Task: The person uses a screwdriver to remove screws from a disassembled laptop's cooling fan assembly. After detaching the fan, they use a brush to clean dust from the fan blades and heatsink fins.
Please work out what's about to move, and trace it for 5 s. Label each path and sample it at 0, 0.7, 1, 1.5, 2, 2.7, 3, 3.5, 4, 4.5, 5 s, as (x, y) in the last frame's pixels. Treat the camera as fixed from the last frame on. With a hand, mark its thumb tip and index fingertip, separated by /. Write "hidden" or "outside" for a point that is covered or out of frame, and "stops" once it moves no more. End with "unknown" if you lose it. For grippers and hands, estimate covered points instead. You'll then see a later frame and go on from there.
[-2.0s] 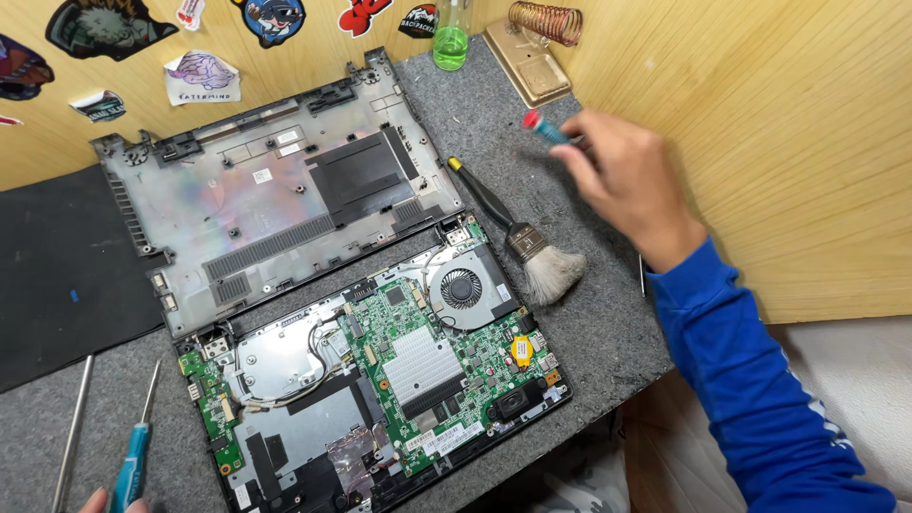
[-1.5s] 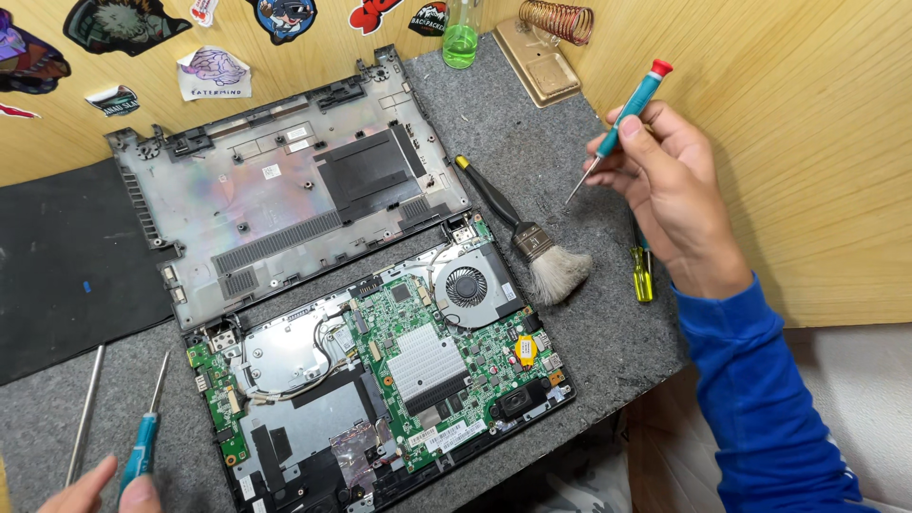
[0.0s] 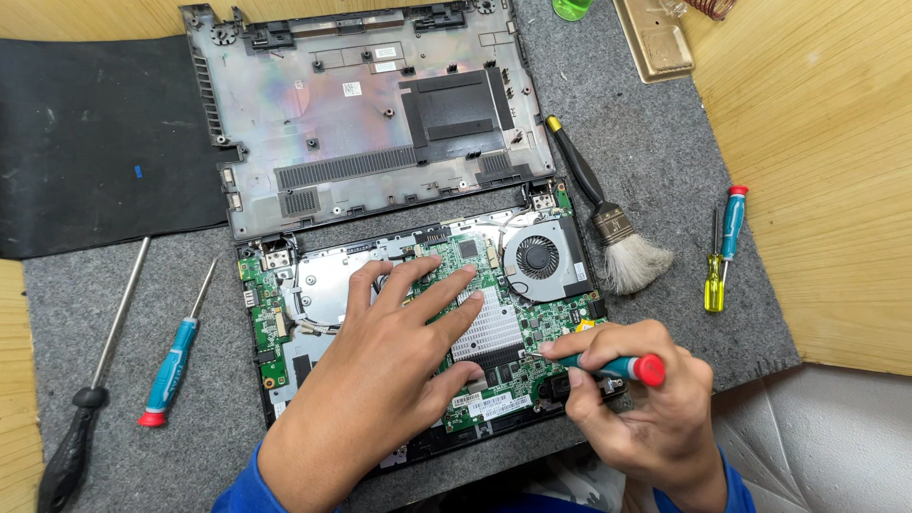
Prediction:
teal precision screwdriver with red cap: (596, 365) (589, 350) (590, 349) (591, 347) (580, 355) (593, 358) (604, 366) (574, 362) (582, 326) (655, 318) (660, 300)
left hand: (478, 378)/(478, 303) (561, 371)/(607, 295) (580, 378)/(645, 361) (620, 367)/(579, 358) (599, 371)/(567, 355) (641, 385)/(601, 353) (560, 382)/(619, 355) (566, 375)/(611, 348) (576, 355)/(564, 274) (555, 401)/(564, 373) (216, 422)/(216, 423)
right hand: (569, 369)/(592, 364) (567, 364)/(554, 351) (583, 375)/(570, 339) (598, 366)/(603, 370) (584, 367)/(582, 355) (600, 373)/(583, 331) (581, 383)/(617, 281) (572, 365)/(574, 323) (575, 345)/(674, 301) (685, 316)/(786, 273) (669, 304)/(769, 273)

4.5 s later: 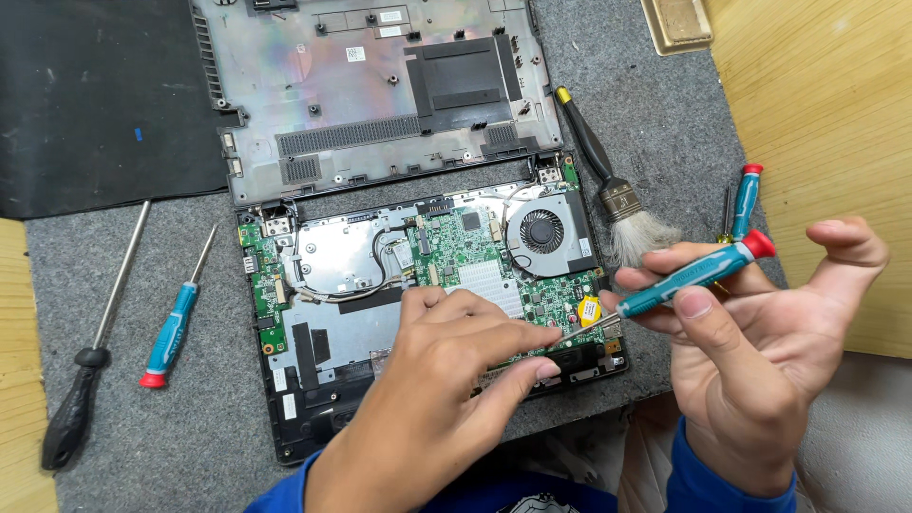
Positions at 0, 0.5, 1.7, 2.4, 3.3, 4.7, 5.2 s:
teal precision screwdriver with red cap: (658, 292) (664, 274) (551, 277) (542, 264) (551, 266) (566, 309) (549, 266)
left hand: (553, 371)/(563, 344) (215, 385)/(215, 386) (270, 327)/(287, 313) (548, 263)/(554, 248) (561, 292)/(597, 233) (576, 311)/(627, 308) (611, 290)/(586, 261)
right hand: (689, 290)/(796, 246) (673, 278)/(778, 246) (541, 286)/(549, 258) (527, 272)/(555, 274) (531, 274)/(531, 265) (558, 309)/(519, 262) (544, 274)/(534, 222)

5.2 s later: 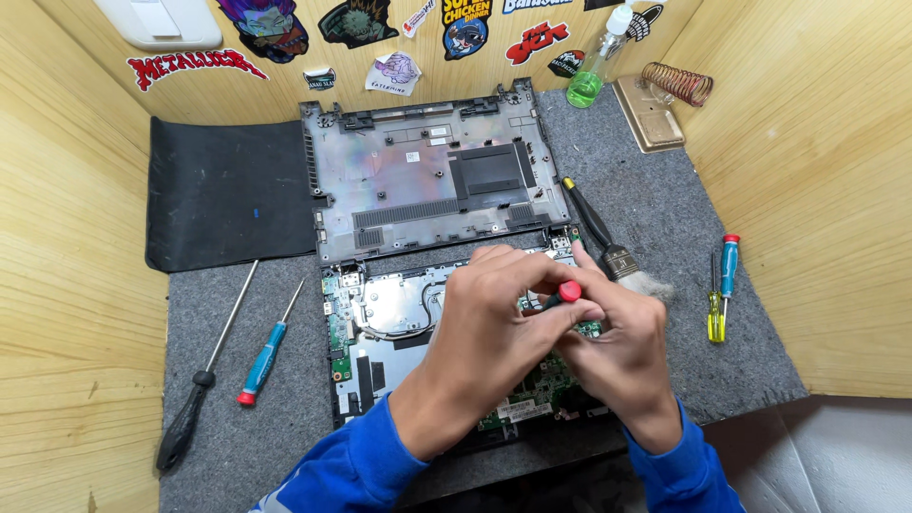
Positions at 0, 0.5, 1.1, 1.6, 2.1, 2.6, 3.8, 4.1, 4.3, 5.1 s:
left hand: (600, 311)/(580, 290) (558, 314)/(574, 301) (587, 313)/(586, 282) (576, 315)/(569, 289) (584, 315)/(583, 282) (566, 315)/(593, 253) (531, 270)/(546, 268) (557, 304)/(604, 259) (572, 311)/(577, 295) (570, 308)/(593, 266)
right hand: (554, 310)/(545, 270) (561, 314)/(563, 316) (556, 313)/(538, 300) (553, 310)/(537, 303) (562, 324)/(529, 315) (559, 308)/(542, 308) (544, 314)/(547, 275) (557, 322)/(559, 318) (543, 324)/(547, 293) (549, 310)/(538, 298)

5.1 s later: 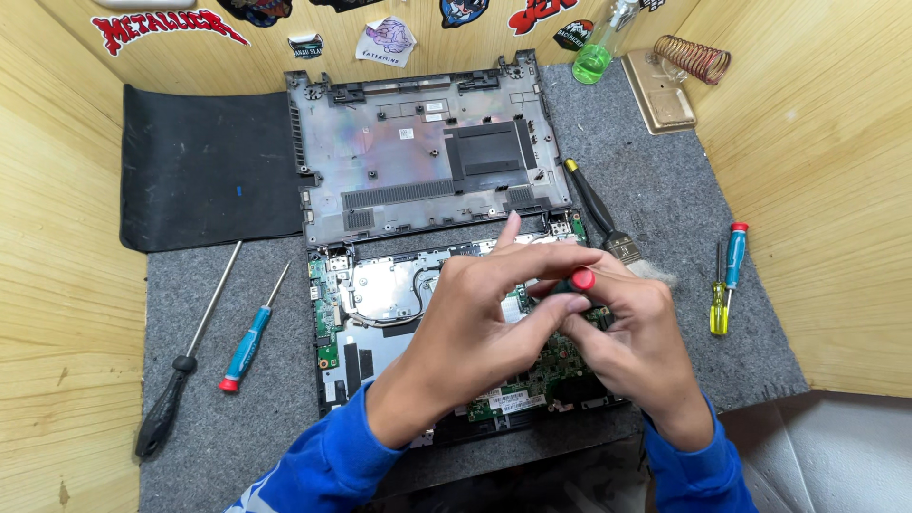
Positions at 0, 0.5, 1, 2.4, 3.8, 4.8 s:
teal precision screwdriver with red cap: (561, 288) (557, 295) (549, 293) (553, 296) (561, 282) (614, 268)
left hand: (570, 301)/(597, 256) (592, 304)/(573, 285) (586, 298)/(547, 290) (571, 301)/(582, 291) (571, 299)/(588, 237) (496, 322)/(511, 330)
right hand: (547, 301)/(536, 288) (563, 307)/(541, 298) (555, 302)/(554, 306) (548, 314)/(541, 263) (566, 300)/(551, 268) (590, 279)/(600, 245)

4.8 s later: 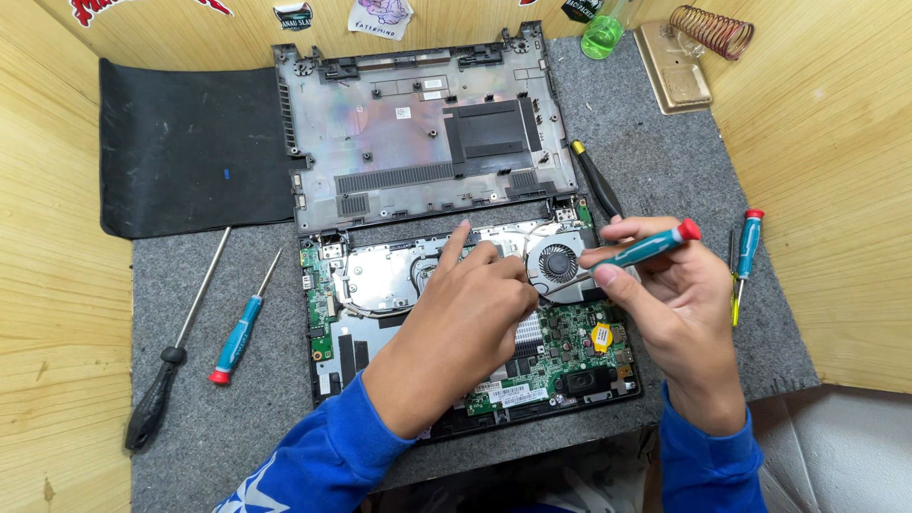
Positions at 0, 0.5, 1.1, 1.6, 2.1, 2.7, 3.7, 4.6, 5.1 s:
teal precision screwdriver with red cap: (624, 258) (642, 265) (635, 276) (596, 298) (582, 271) hidden (567, 282) (563, 279) (554, 284)
left hand: (497, 313)/(513, 322) (519, 315)/(526, 303) (524, 291)/(524, 299) (498, 273)/(511, 269) (542, 298)/(608, 271) (549, 311)/(618, 288) (539, 296)/(608, 254) (578, 299)/(605, 238) (566, 297)/(600, 243)
right hand: (598, 269)/(610, 233) (619, 270)/(636, 239) (606, 282)/(625, 252) (570, 302)/(583, 276) (558, 303)/(562, 274) (571, 324)/(553, 302) (556, 302)/(557, 290) (568, 295)/(549, 279) (553, 292)/(537, 285)

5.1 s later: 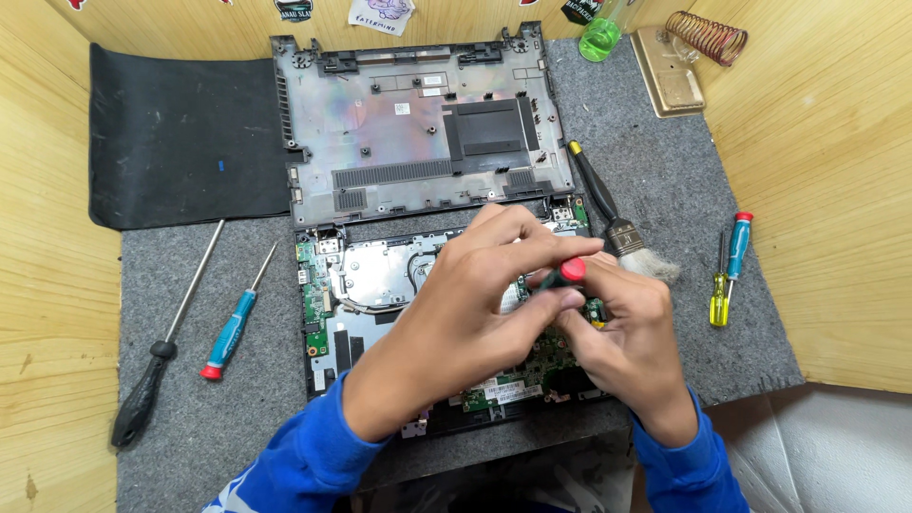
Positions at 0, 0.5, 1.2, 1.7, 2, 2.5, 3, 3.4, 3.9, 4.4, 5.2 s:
teal precision screwdriver with red cap: (554, 281) (546, 283) (543, 270) (491, 230) (484, 224) (484, 225) (484, 223) (486, 221) (544, 251) (555, 257) (564, 271)
left hand: (567, 294)/(601, 241) (595, 301)/(536, 281) (582, 276)/(525, 269) (527, 221)/(478, 230) (519, 219)/(486, 215) (520, 220)/(486, 212) (514, 218)/(489, 209) (518, 216)/(494, 207) (554, 260)/(566, 228) (563, 269)/(582, 234) (557, 283)/(579, 213)
right hand: (552, 290)/(537, 283) (544, 297)/(549, 285) (595, 292)/(612, 236) (521, 305)/(532, 309) (527, 310)/(529, 315) (531, 308)/(543, 310) (521, 311)/(535, 314) (531, 318)/(518, 310) (555, 303)/(562, 265) (560, 287)/(586, 236) (587, 262)/(569, 235)

